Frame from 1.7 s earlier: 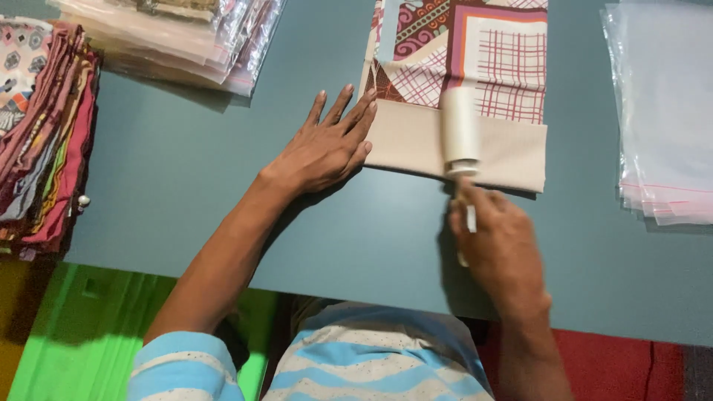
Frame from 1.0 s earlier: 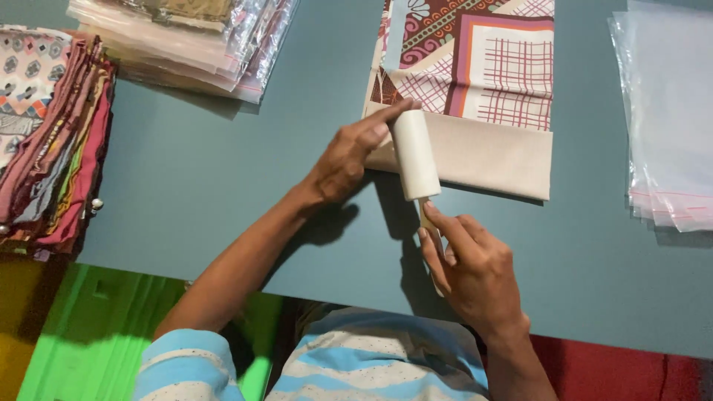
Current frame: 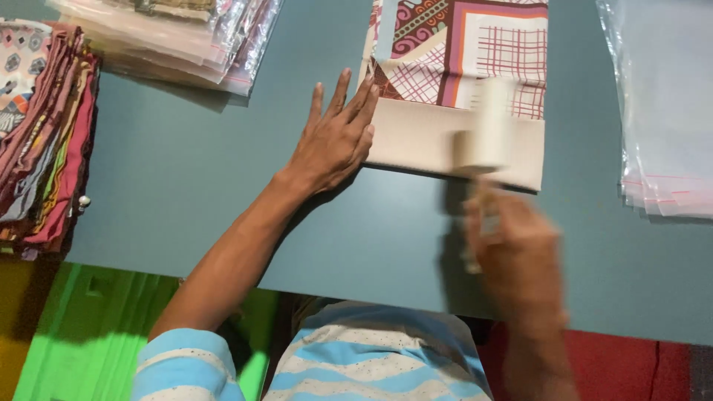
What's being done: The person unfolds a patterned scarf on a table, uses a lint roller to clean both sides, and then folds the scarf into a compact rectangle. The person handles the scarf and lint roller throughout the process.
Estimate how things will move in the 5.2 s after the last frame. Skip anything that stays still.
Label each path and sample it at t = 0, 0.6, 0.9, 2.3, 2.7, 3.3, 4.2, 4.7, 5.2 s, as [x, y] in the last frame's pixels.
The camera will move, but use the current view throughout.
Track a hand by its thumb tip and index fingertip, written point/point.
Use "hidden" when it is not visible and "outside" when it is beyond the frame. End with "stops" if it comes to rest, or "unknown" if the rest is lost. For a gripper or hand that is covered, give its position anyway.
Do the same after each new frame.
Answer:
patterned beige scarf: [457, 91] [457, 91] [457, 91] [457, 91] [457, 91] [453, 90] [448, 182] [443, 176] [439, 187]
white lint roller: [488, 145] [630, 30] [645, 77] hidden hidden hidden outside stops
stack of empty clear plastic bags: [665, 108] [665, 108] [634, 42] hidden [677, 102] stops
left hand: [371, 128]/[376, 88] [370, 134]/[374, 92] [370, 137]/[374, 97] [368, 135]/[373, 97] [368, 137]/[372, 99] [391, 171]/[389, 148] [392, 327]/[383, 304] [360, 324]/[370, 287] [362, 304]/[363, 298]
right hand: [475, 208]/[479, 184] [606, 86]/[613, 73] [626, 105]/[637, 120] unknown

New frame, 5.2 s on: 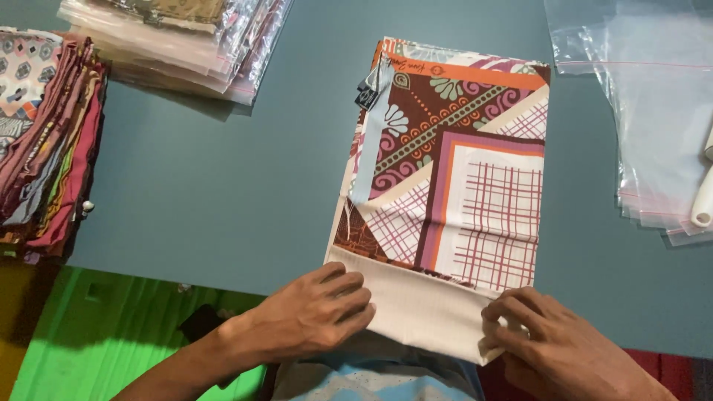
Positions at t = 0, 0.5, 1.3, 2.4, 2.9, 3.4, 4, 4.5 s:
patterned beige scarf: [441, 196] [442, 202] [443, 164] stops
white lint roller: [706, 187] [706, 187] [706, 187] hidden hidden [638, 61] [638, 60] [682, 50]
stack of empty clear plastic bags: [662, 123] [662, 123] [662, 123] [662, 123] [662, 123] [675, 52] [679, 57] [637, 101]
left hand: [365, 311]/[365, 305] [346, 316]/[359, 315] [387, 82]/[383, 83] [431, 137]/[422, 86] stops
right hand: [500, 354]/[487, 348] [528, 366]/[506, 335] [540, 110]/[541, 96] [622, 107]/[641, 98] unknown

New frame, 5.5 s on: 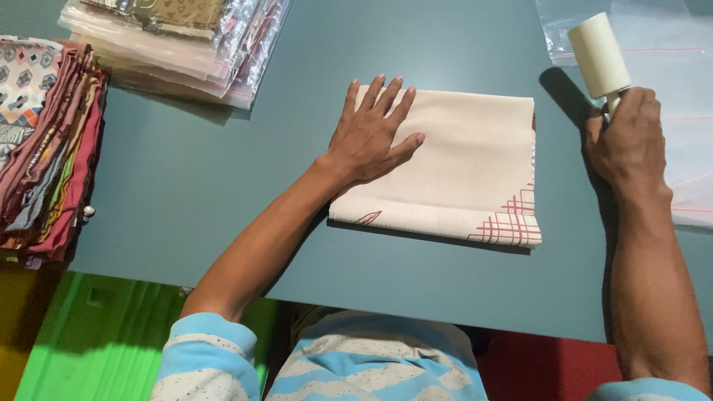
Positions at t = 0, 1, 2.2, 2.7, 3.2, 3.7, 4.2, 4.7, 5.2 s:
white lint roller: [605, 74] [572, 88] [503, 149] [487, 119] [448, 132] [527, 94] [543, 149] [413, 173] [533, 154]
stack of empty clear plastic bags: [682, 117] [682, 117] [663, 100] [657, 111] [615, 99] stops
left hand: [421, 136]/[412, 92] [382, 109]/[386, 97] [393, 144]/[387, 97] [390, 151]/[382, 90] [372, 144]/[373, 97] [368, 145]/[370, 95] [371, 168]/[369, 101] [373, 203]/[373, 106] [369, 211]/[373, 106]
right hand: [602, 115]/[622, 107] [590, 120]/[600, 112] [545, 164]/[530, 159] [516, 151]/[519, 136] [475, 175]/[472, 162] [518, 157]/[531, 159] [529, 187]/[538, 181] [430, 225]/[434, 201] [517, 216]/[528, 201]

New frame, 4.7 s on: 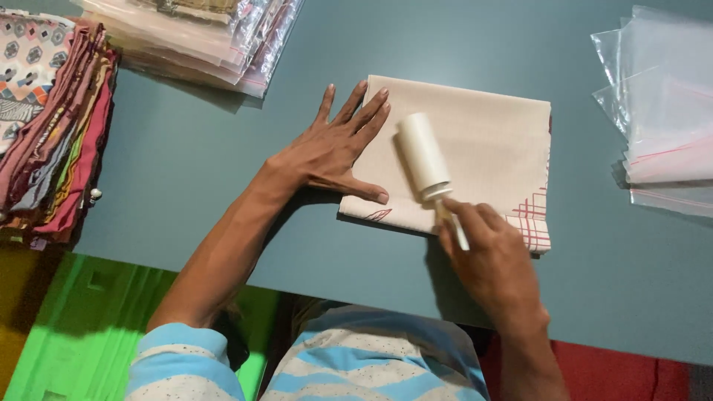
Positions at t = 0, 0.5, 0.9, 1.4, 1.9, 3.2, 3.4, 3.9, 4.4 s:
white lint roller: [429, 173] [556, 158] [504, 197] [412, 222] [547, 167] [426, 134] [495, 127] [430, 150] [590, 165]
left hand: [386, 201]/[391, 102] [382, 208]/[392, 102] [382, 217]/[392, 108] [373, 217]/[390, 106] [388, 171]/[384, 93] [386, 117]/[392, 76] [387, 119]/[393, 82] [375, 129]/[381, 87] [372, 139]/[376, 86]
right hand: [444, 226]/[449, 201] [535, 221]/[548, 207] [498, 256]/[505, 246] [434, 283]/[434, 259] [528, 229]/[541, 217] [433, 180]/[439, 165] [490, 172]/[491, 159] [441, 201]/[444, 184] [566, 201]/[577, 195]

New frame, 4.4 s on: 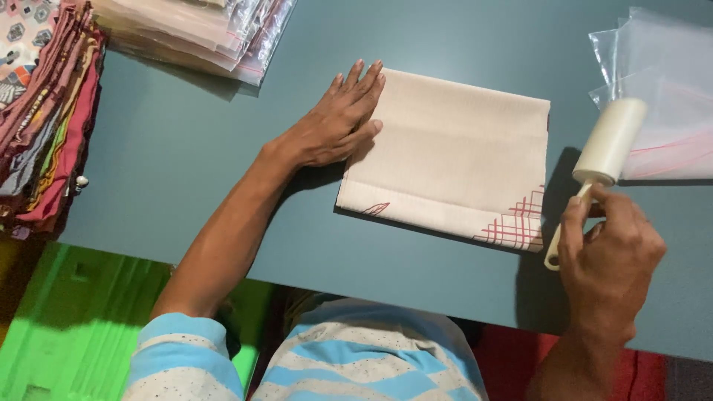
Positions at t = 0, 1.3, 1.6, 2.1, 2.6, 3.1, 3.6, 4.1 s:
patterned beige scarf: [448, 156] [448, 156] [448, 156] [448, 156] [448, 156] [449, 160] [440, 163] [418, 204]
white lint roller: [602, 162] [492, 203] [591, 200] [530, 195] [399, 170] [617, 188] [629, 200] [630, 202]
left hand: [381, 131]/[386, 76] [365, 206]/[387, 103] [364, 204]/[389, 99] [363, 185]/[383, 95] [360, 93]/[387, 75] [407, 92]/[404, 67] [385, 96]/[360, 103] [363, 189]/[304, 201]
right hand: [576, 197]/[587, 191] [492, 253]/[499, 241] [567, 247]/[580, 238] [529, 248]/[541, 224] [454, 196]/[431, 172] [620, 242]/[626, 224] [641, 244]/[649, 230] [669, 197]/[674, 172]

